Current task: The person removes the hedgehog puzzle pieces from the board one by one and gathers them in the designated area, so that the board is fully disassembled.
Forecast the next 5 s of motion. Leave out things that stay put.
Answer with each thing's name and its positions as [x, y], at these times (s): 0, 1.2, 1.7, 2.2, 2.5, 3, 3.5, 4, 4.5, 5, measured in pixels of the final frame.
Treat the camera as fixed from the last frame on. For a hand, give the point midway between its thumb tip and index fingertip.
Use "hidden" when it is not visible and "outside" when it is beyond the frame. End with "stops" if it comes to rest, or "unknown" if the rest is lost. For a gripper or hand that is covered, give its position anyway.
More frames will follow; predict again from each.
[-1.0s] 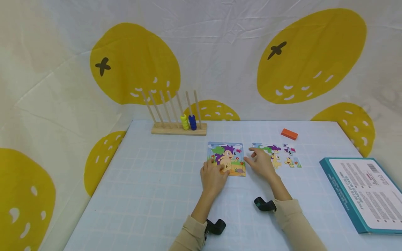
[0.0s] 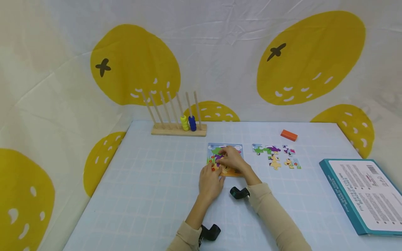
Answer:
puzzle piece with purple spines and flower: [215, 159] [218, 153] [253, 157] [260, 162] [259, 163] [261, 161] stops
right hand: [217, 159] [228, 151] [256, 153] [261, 162] [259, 164] [260, 162] [259, 160] [259, 159] [256, 156] [233, 166]

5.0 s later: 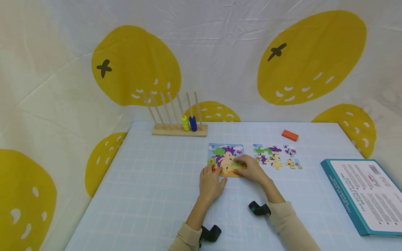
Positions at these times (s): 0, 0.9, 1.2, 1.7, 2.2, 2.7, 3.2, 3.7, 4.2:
corner puzzle piece with grass and rock: [237, 170] [238, 170] [238, 169] [239, 167] [269, 171] [302, 179] [303, 180] [301, 179] [300, 177]
right hand: [234, 166] [238, 171] [237, 171] [239, 166] [269, 167] [300, 175] [300, 182] stops

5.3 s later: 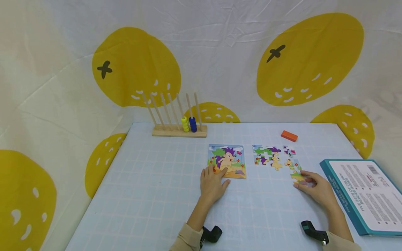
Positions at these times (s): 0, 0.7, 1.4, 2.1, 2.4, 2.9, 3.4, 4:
left hand: [228, 175] [228, 175] [228, 176] [222, 176] stops
right hand: [299, 179] [299, 180] [273, 161] [223, 162] [221, 167] [223, 170] [226, 170] [227, 171]

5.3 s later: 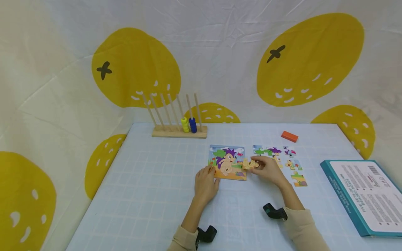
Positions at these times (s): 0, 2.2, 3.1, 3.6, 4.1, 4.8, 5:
puzzle piece with hedgehog belly: [250, 165] [279, 175] stops
right hand: [251, 166] [281, 179] [281, 179] [281, 179] [269, 166] [218, 166] [212, 167]

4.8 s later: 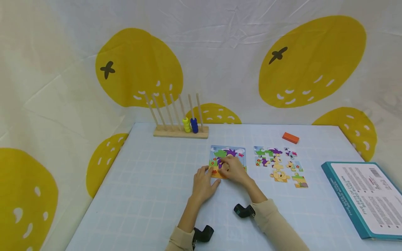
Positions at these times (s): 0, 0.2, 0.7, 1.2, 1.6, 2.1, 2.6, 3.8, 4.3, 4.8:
corner puzzle piece with red mushroom: [215, 170] [215, 168] [215, 168] [215, 168] [215, 167] [215, 167] [217, 167] [261, 171] [262, 176] [263, 175]
right hand: [219, 166] [213, 168] [212, 166] [211, 170] [212, 170] [214, 172] [218, 165] [260, 172] [257, 178] [259, 177]

